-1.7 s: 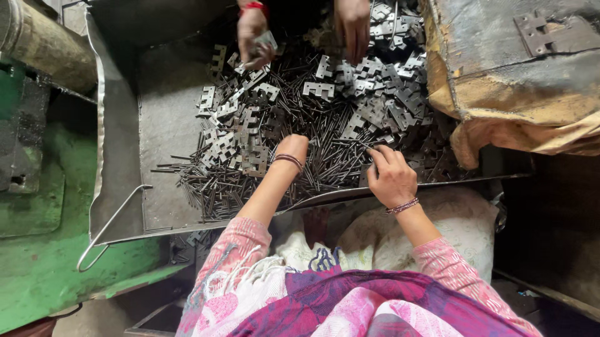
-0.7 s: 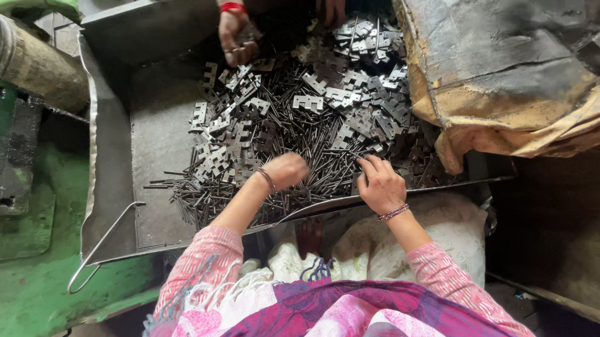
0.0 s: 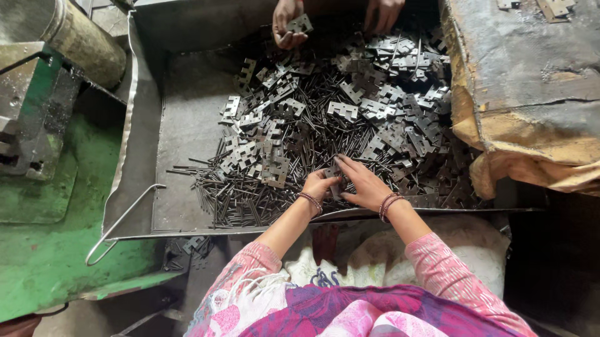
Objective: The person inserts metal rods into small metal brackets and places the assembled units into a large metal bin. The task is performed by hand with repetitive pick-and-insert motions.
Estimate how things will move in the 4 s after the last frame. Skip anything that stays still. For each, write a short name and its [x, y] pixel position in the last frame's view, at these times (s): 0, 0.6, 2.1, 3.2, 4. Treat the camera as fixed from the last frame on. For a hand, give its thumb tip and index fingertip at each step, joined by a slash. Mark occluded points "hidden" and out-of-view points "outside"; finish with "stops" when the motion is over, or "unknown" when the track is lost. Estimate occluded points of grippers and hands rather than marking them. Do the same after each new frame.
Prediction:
notched steel hinge leaf: hidden hidden hidden [351, 178] [331, 173]
left hand: [340, 178]/[339, 173] [333, 176]/[336, 170] [335, 181]/[337, 167] [323, 171]/[325, 161] [322, 166]/[325, 161]
right hand: [343, 195]/[338, 156] [370, 178]/[357, 148] [340, 173]/[340, 168] [357, 185]/[357, 171] [336, 186]/[328, 175]

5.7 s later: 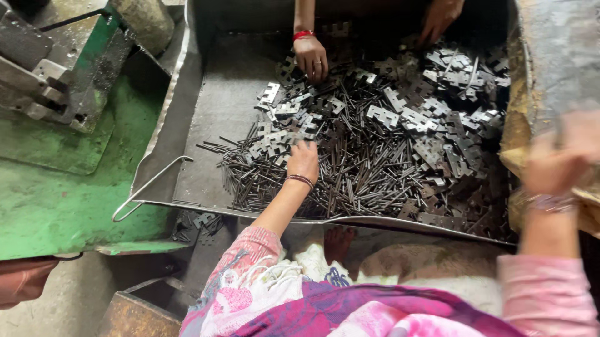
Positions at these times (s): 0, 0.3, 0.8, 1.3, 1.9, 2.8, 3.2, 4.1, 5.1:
notched steel hinge leaf: hidden [302, 155] hidden hidden [352, 166] [350, 173] [350, 176] [347, 185] [362, 172]
notched steel hinge leaf: hidden hidden hidden hidden [428, 144] [431, 145] [409, 160] hidden [369, 176]
left hand: [316, 166]/[311, 148] [301, 144]/[304, 133] [344, 192]/[360, 189] [350, 192]/[358, 190] [353, 166]/[358, 157] [360, 181]/[369, 175] [356, 177]/[355, 165] [347, 162]/[359, 170] [355, 168]/[359, 158]

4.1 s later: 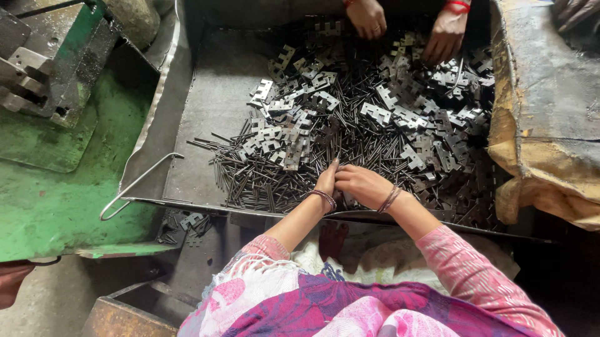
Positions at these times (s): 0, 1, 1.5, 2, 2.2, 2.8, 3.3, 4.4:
notched steel hinge leaf: [337, 183] [352, 169] hidden hidden hidden hidden hidden hidden
notched steel hinge leaf: hidden hidden hidden hidden hidden hidden [335, 155] [347, 169]
left hand: [337, 160]/[349, 167] [345, 165]/[349, 156] [292, 148]/[296, 141] [294, 159]/[286, 139] [279, 151]/[278, 137] [319, 150]/[324, 151] [341, 159]/[337, 147] [348, 175]/[347, 163]
right hand: [351, 188]/[341, 184] [361, 178]/[363, 162] unknown

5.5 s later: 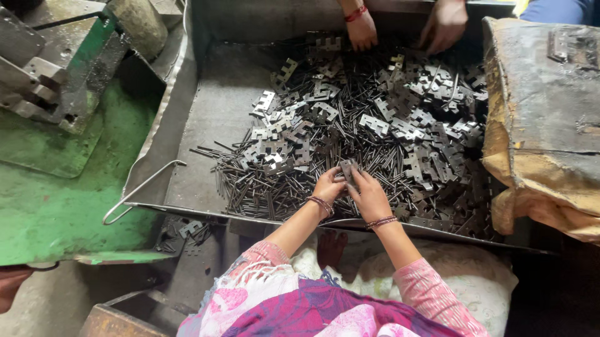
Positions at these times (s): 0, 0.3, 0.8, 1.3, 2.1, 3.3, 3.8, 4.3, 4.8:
notched steel hinge leaf: hidden hidden hidden hidden hidden hidden [346, 185] [342, 181] [336, 173]
thin steel rod: hidden hidden hidden hidden hidden hidden [377, 186] [366, 182] [356, 179]
left hand: [347, 184]/[349, 169] [349, 184]/[354, 168] [280, 161]/[282, 153] [279, 162]/[278, 150] [314, 179]/[327, 171] [370, 196]/[368, 195] [354, 179]/[353, 173] [351, 177]/[346, 170] [342, 172]/[344, 166]

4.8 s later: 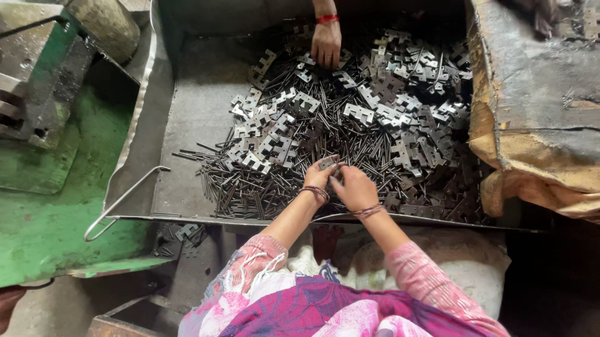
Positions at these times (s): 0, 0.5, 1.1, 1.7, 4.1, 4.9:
notched steel hinge leaf: [329, 166] [333, 168] [338, 172] [340, 174] [545, 120] [586, 89]
notched steel hinge leaf: hidden hidden [410, 141] [366, 162] hidden [599, 90]
notched steel hinge leaf: hidden hidden hidden hidden [278, 142] [320, 162]
thin steel rod: [350, 171] [340, 169] [345, 170] [346, 169] hidden [599, 88]
left hand: [335, 164]/[337, 158] [332, 164]/[336, 160] [334, 164]/[338, 160] [333, 161]/[339, 158] [273, 148]/[271, 141] [335, 156]/[336, 153]
right hand: [338, 178]/[346, 176] [340, 176]/[346, 175] [405, 154]/[411, 149] [372, 162]/[373, 155] [517, 141]/[512, 129] [399, 188]/[398, 178]

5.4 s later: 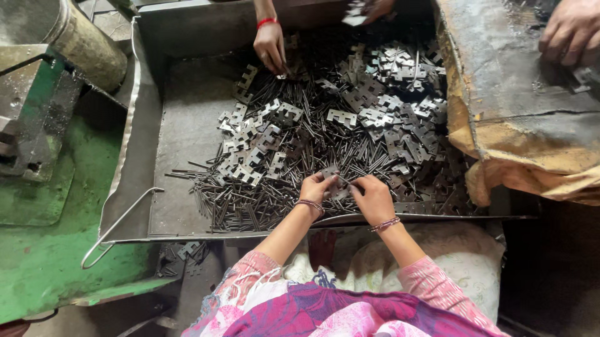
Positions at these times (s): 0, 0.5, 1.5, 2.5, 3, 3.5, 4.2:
notched steel hinge leaf: [333, 183] [321, 174] [321, 180] [316, 176] [471, 101] [484, 62] [501, 7]
notched steel hinge leaf: hidden hidden hidden [323, 178] [474, 100] [489, 61] [510, 7]
thin steel rod: [347, 182] [328, 171] [328, 177] hidden hidden hidden hidden
left hand: [334, 176]/[336, 172] [319, 173]/[321, 166] [312, 169]/[319, 168] [319, 174]/[324, 169] [287, 169]/[288, 162] [279, 170]/[271, 163] [303, 167]/[302, 163]
right hand: [350, 186]/[352, 181] [347, 171]/[350, 167] [348, 171]/[339, 169] [324, 190]/[326, 168] [443, 117]/[438, 101] unknown

